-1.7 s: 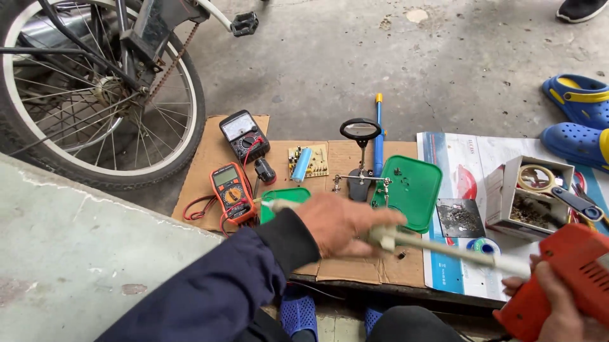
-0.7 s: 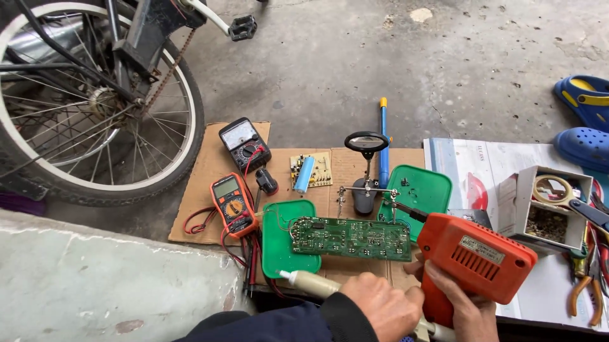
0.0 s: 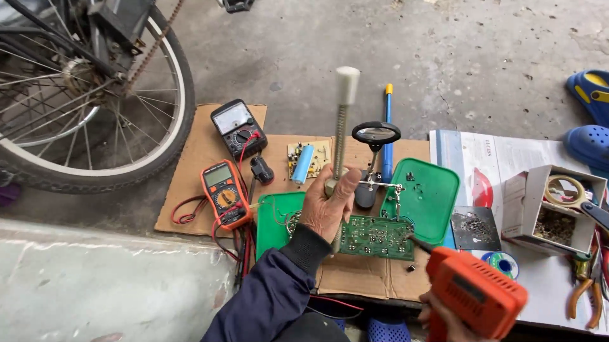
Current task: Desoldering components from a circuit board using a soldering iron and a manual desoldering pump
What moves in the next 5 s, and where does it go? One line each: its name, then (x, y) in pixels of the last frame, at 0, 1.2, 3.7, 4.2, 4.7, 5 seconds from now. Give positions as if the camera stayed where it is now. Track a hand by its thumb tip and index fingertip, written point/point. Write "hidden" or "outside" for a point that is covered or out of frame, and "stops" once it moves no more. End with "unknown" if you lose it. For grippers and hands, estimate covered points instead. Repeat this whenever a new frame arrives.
beige desoldering pump: (335, 185) (293, 131) (286, 135) (284, 134) (280, 139) (278, 138)
orange soldering gun: (473, 293) (478, 326) hidden hidden hidden (444, 286)
left hand: (353, 177)/(353, 180) (347, 109)/(338, 110) (324, 114)/(317, 116) (326, 114)/(318, 116) (320, 118)/(314, 121) (316, 116)/(313, 122)
right hand: (431, 291)/(465, 265) (442, 328)/(471, 302) unknown

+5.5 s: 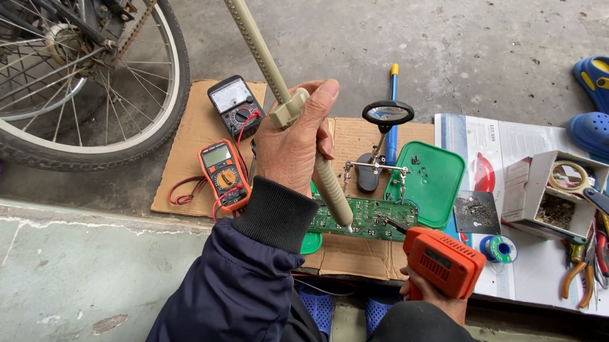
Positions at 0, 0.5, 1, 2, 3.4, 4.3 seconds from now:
beige desoldering pump: (290, 109) (294, 111) (306, 106) (339, 148) (346, 155) (361, 158)
orange soldering gun: (442, 263) (438, 265) (437, 268) (440, 280) (438, 285) (441, 288)
left hand: (333, 87)/(329, 95) (335, 88)/(332, 97) (341, 84)/(334, 91) (361, 129)/(356, 136) (371, 142)/(362, 149) (390, 144)/(384, 146)
right hand: (409, 275)/(430, 243) (407, 277)/(435, 242) (405, 271)/(427, 242) (417, 279)/(422, 269) (411, 284)/(438, 278) (407, 293)/(431, 270)

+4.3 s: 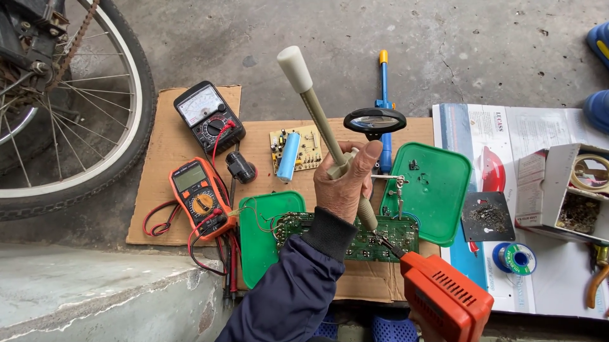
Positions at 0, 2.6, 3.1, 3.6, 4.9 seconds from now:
beige desoldering pump: (344, 166) outside outside (338, 320) (359, 173)
orange soldering gun: (445, 296) outside outside (586, 338) outside
left hand: (375, 149)/(369, 150) outside outside/(416, 338) outside (421, 189)/(401, 139)
right hand: (409, 301)/(433, 277) (582, 320)/(559, 306) unknown

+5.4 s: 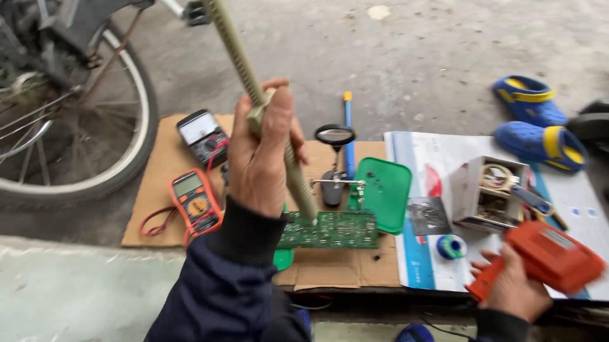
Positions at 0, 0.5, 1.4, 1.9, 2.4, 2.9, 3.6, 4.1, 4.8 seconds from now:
beige desoldering pump: (264, 114) (278, 149) (317, 167) (321, 167) (323, 169) (323, 169) (328, 171) (347, 162) (348, 156)
orange soldering gun: (547, 257) (415, 292) (407, 290) (406, 289) (405, 290) (405, 291) (405, 289) stops
left hand: (281, 96)/(283, 95) (280, 136)/(295, 145) (300, 144)/(336, 158) (304, 144)/(338, 159) (306, 145)/(339, 159) (305, 146)/(339, 160) (313, 147)/(346, 163) (339, 139)/(364, 164) (346, 136)/(364, 155)
right hand: (500, 245)/(496, 253) (379, 292)/(394, 267) (372, 293)/(379, 278) (372, 292)/(387, 268) (372, 295)/(385, 272) (372, 295)/(388, 269) (372, 295)/(391, 268) (372, 293)/(393, 266) (371, 288)/(394, 264)

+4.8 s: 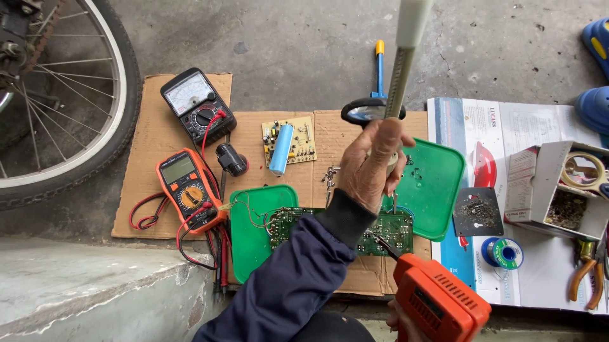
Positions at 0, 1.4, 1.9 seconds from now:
beige desoldering pump: (387, 152) outside outside
orange soldering gun: (440, 297) (556, 330) outside
left hand: (389, 126)/(408, 147) outside outside
right hand: (398, 297)/(426, 268) (504, 313)/(490, 299) (515, 323)/(498, 312)

